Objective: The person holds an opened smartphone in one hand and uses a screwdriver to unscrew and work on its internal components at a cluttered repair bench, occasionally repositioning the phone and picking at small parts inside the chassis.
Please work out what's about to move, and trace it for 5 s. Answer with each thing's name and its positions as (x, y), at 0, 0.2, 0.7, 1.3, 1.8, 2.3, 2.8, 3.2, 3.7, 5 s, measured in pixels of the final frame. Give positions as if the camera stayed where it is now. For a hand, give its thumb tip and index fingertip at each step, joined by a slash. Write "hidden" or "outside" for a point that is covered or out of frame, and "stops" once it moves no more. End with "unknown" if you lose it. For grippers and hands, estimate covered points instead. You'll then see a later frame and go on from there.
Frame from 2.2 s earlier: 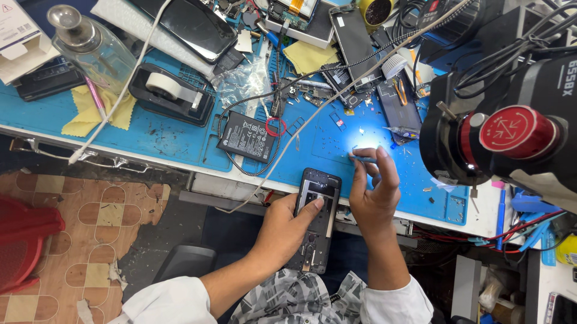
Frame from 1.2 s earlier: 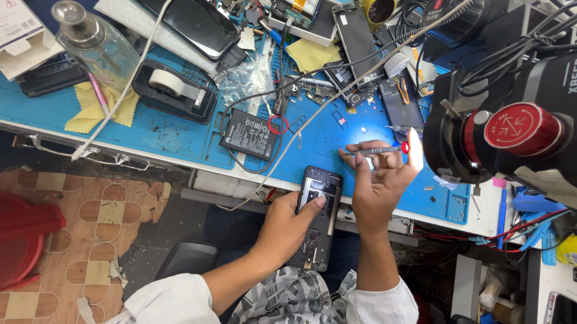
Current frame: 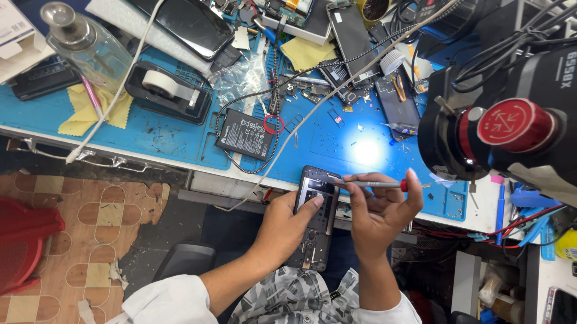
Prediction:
gray screwdriver with red cap: (371, 184) (367, 183) (358, 184) (355, 182) (357, 184) (353, 178) (354, 175) (355, 172) (351, 171) (349, 171)
right hand: (352, 186)/(407, 170) (345, 186)/(397, 169) (334, 181)/(378, 172) (337, 189)/(375, 168) (341, 190)/(383, 171) (337, 180)/(365, 163) (338, 184)/(365, 156) (344, 177)/(367, 156) (337, 173)/(356, 150) (344, 171)/(350, 150)

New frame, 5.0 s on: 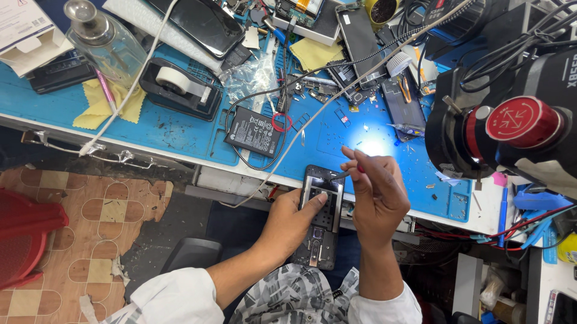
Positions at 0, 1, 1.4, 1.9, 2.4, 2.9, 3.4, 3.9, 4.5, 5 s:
gray screwdriver with red cap: (355, 169) (357, 173) (362, 175) (362, 178) (363, 180) (377, 161) (388, 159) (362, 178) (357, 174) (351, 174)
right hand: (350, 169)/(357, 148) (351, 179)/(365, 156) (347, 178)/(383, 156) (339, 189)/(390, 166) (347, 187)/(396, 164) (363, 164)/(396, 152) (368, 159)/(414, 153) (342, 184)/(393, 164) (337, 178)/(382, 159) (336, 186)/(367, 158)

